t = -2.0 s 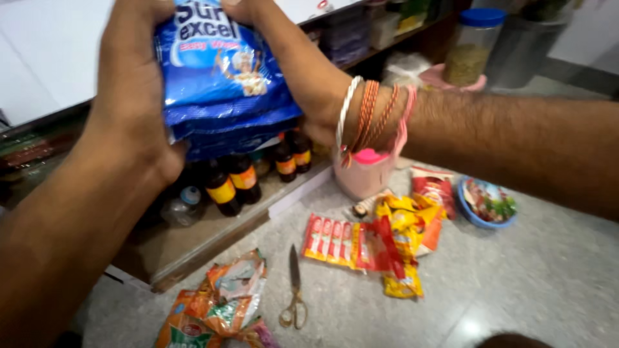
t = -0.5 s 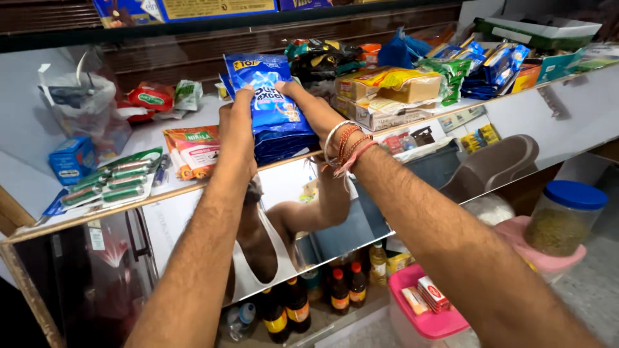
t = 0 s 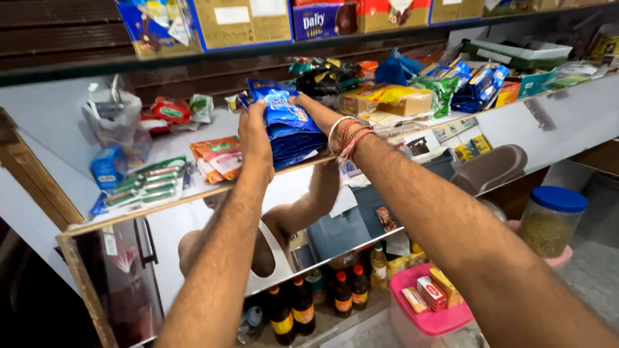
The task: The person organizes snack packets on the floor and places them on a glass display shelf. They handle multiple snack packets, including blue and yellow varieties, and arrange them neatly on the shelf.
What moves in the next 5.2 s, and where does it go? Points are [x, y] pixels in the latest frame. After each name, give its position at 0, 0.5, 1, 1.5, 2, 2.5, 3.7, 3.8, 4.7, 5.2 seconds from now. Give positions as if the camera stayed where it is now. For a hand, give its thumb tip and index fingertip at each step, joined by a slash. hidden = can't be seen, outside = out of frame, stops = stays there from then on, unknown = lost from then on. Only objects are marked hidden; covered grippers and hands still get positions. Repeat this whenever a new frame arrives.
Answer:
stack of blue Surf Excel packets: [287, 124] [292, 126] [287, 127] [291, 140] [290, 130] [286, 123] [284, 126] [284, 127] stops
left hand: [258, 102]/[266, 103] [264, 106]/[274, 104] [256, 111]/[241, 97] [257, 106]/[250, 98] [254, 104]/[253, 97] [262, 101]/[254, 89] [237, 94]/[253, 96] [239, 94]/[252, 100] [252, 93]/[270, 94] [267, 109]/[260, 97]
right hand: [288, 100]/[281, 119] [284, 93]/[282, 108] [274, 97]/[269, 83] [266, 105]/[263, 103] [272, 93]/[275, 95] [295, 118]/[294, 95] [308, 106]/[300, 111] [307, 107]/[299, 115] [308, 101]/[306, 121] [298, 106]/[303, 127]

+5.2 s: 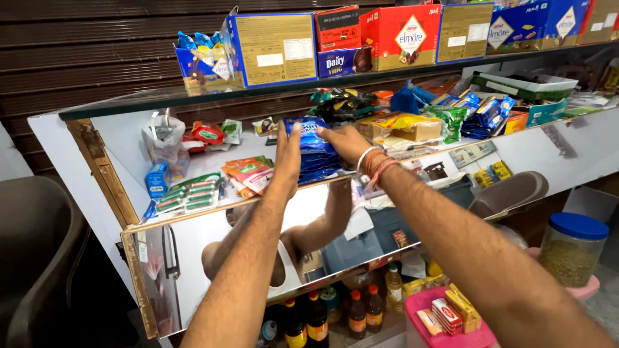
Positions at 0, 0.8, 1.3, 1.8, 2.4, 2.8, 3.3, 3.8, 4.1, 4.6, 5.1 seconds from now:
flat dark packet: hidden [347, 146] [350, 143] [381, 103] [404, 109] [415, 114] stops
left hand: [296, 131]/[289, 121] [307, 135]/[293, 122] [308, 134]/[293, 122] [309, 134]/[295, 122] [308, 132]/[293, 120] [305, 128]/[288, 119] [305, 126]/[289, 126] [305, 124]/[291, 122] [296, 122]/[287, 121] stops
right hand: [321, 129]/[325, 147] [344, 161]/[359, 150] [343, 159]/[363, 140] [379, 120]/[403, 92] [402, 119]/[438, 96] [334, 122]/[355, 114] [319, 129]/[328, 142] [318, 129]/[326, 135] [314, 129]/[326, 134] [312, 131]/[329, 136] [311, 128]/[326, 130]

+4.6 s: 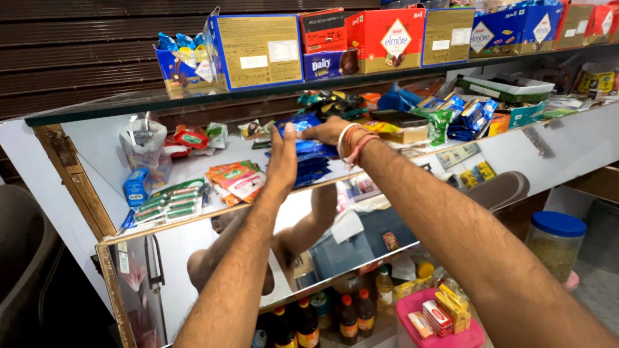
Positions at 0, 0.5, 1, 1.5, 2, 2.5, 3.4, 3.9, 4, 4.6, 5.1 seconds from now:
stack of blue Surf Excel packets: [309, 153] [305, 153] [304, 158] [306, 162] [303, 164] [309, 164] [307, 166] stops
pile of orange sachets: [237, 182] [237, 182] [237, 182] [237, 182] [237, 182] [237, 182] [237, 182] [252, 180] [254, 180] [246, 177] [246, 181]
left hand: [287, 128]/[272, 125] [286, 127]/[271, 126] [288, 127]/[269, 127] [291, 129]/[270, 128] [293, 130]/[269, 134] [293, 129]/[269, 134] [290, 151]/[277, 135] [257, 198]/[238, 172] [255, 197]/[241, 172] [236, 182]/[230, 159] [236, 178]/[223, 154]
right hand: [299, 135]/[317, 140] [298, 133]/[314, 134] [338, 123]/[355, 114] [340, 145]/[349, 131] [339, 152]/[342, 144] [334, 160]/[338, 156] [336, 150]/[337, 152] [333, 151]/[335, 155] stops

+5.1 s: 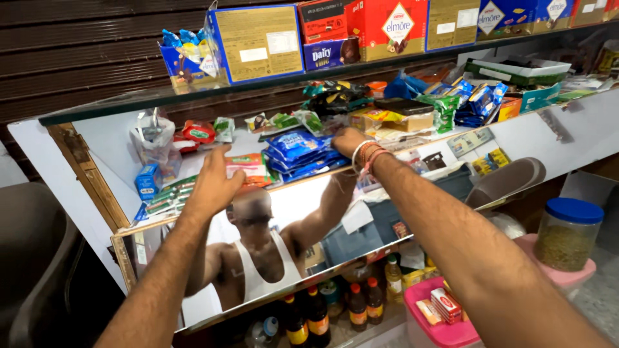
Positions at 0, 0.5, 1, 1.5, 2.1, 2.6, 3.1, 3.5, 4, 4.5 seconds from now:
stack of blue Surf Excel packets: [301, 155] [301, 155] [301, 155] [301, 155] [301, 155] [301, 155] [283, 156] [291, 156] [294, 157] [284, 159]
left hand: [239, 169]/[226, 145] [238, 165]/[223, 144] [220, 160]/[211, 142] [246, 178]/[250, 167] [242, 173]/[243, 165] [247, 171]/[240, 160] stops
right hand: [334, 142]/[335, 143] [322, 143]/[324, 143] [318, 143]/[321, 144] [322, 143]/[327, 146] [319, 147]/[322, 150] [307, 124]/[321, 130] [295, 142]/[311, 131] [314, 108]/[316, 111] [340, 140]/[349, 133] [303, 146]/[301, 142]

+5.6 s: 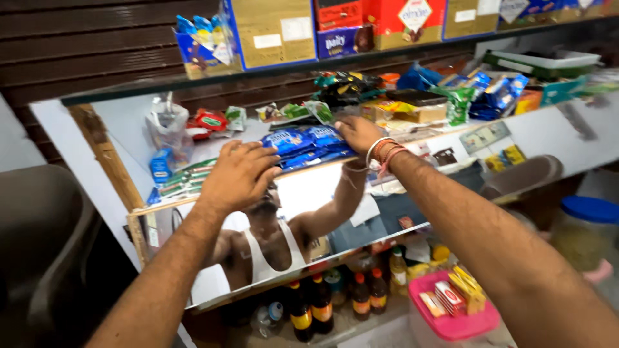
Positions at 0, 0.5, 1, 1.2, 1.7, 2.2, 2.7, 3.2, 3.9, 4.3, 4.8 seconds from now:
left hand: [276, 174]/[276, 161] [288, 179]/[276, 160] [292, 192]/[287, 158] [310, 219]/[302, 183] outside/[349, 326] outside [392, 345]/[384, 340] [394, 319]/[398, 316] outside outside outside
right hand: [338, 126]/[340, 125] [345, 134]/[350, 128] [341, 134]/[359, 113] [332, 143]/[357, 114] outside/[345, 335] outside [379, 323]/[371, 332] [396, 318]/[392, 322] outside outside outside

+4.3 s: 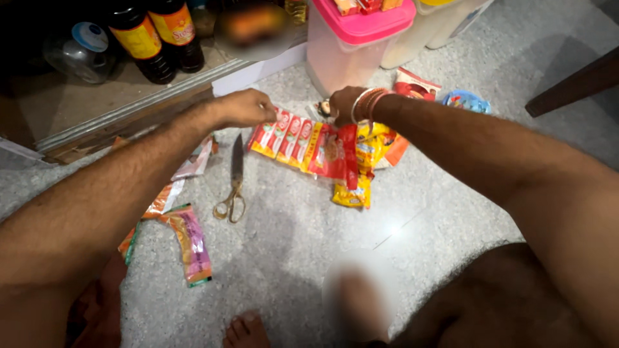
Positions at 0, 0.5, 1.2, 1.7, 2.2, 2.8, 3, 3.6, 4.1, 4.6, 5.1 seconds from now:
strip of yellow snack packets: [368, 158] [367, 152] [367, 142] [357, 91] [315, 82] [302, 32] [278, 19] [264, 15] [263, 31] [270, 16] [270, 6]
strip of red sachets: [302, 145] [305, 145] [307, 140] [302, 160] stops
left hand: [277, 119]/[272, 118] [284, 133]/[278, 122] [280, 127]/[274, 119] [279, 110]/[273, 83] [275, 51]/[269, 40] outside outside outside outside outside outside
right hand: [338, 128]/[340, 115] [374, 126]/[367, 102] [371, 108]/[368, 102] [369, 38]/[367, 34] [309, 8]/[305, 2] outside outside outside outside outside outside

